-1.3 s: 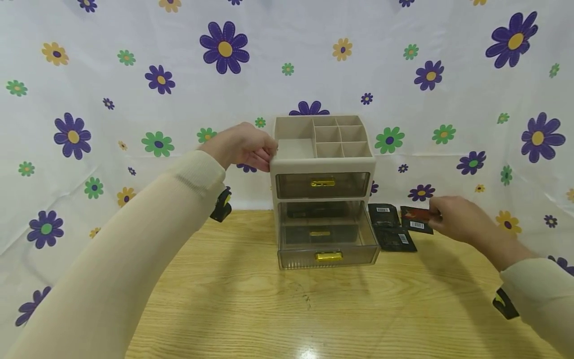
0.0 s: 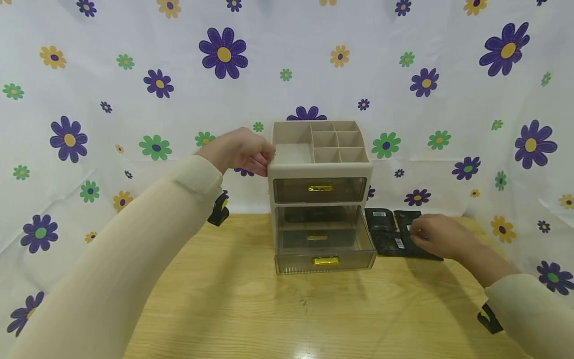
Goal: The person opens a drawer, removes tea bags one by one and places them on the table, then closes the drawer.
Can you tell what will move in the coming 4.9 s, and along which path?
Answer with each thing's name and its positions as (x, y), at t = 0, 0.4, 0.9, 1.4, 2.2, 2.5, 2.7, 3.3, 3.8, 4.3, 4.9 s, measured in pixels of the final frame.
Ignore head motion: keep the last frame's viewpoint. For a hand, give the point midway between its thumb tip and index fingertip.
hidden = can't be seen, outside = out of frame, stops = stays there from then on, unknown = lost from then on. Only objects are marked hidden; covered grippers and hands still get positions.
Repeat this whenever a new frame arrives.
translucent drawer with gold handle: (325, 252) (325, 252) (320, 254) (317, 237) (315, 217) stops
translucent drawer with gold handle: (317, 238) (317, 238) (317, 238) (317, 238) (317, 238) (317, 238) (317, 238) (317, 238) (305, 240) (306, 246) (313, 263)
right hand: (394, 234) (357, 226) (329, 251) (324, 234) (321, 209) (320, 209) (316, 215) (307, 234) (305, 232) (304, 242) (310, 266)

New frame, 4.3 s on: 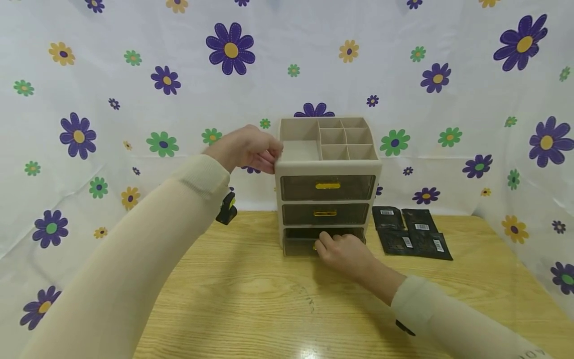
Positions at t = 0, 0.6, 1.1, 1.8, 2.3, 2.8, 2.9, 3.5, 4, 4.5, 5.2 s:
translucent drawer with gold handle: (314, 244) (320, 262) (327, 268) stops
black tea bag packet: hidden (327, 249) (327, 249) (326, 253) (344, 240) (381, 232) (386, 233) (390, 262) (386, 274) stops
right hand: (310, 240) (317, 264) (319, 250) (321, 249) (332, 238) (378, 233) (381, 235) (384, 262) (366, 242) (311, 247) (299, 256)

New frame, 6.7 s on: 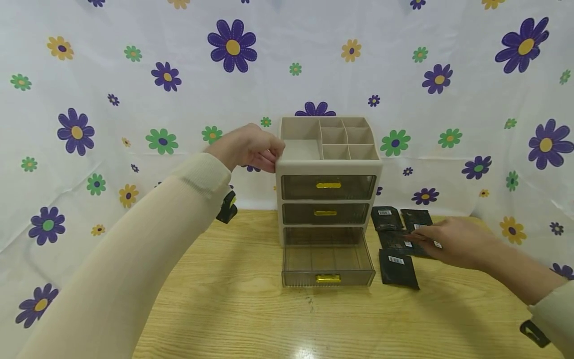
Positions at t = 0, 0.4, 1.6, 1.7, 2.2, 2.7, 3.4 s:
translucent drawer with gold handle: (327, 266) (327, 266) (327, 266) (327, 266) (326, 265) (324, 255) (322, 241)
black tea bag packet: (408, 236) (431, 258) (432, 275) (432, 275) (432, 275) (432, 275) hidden
right hand: (399, 239) (416, 256) (355, 260) (349, 264) (344, 265) (340, 251) (337, 231)

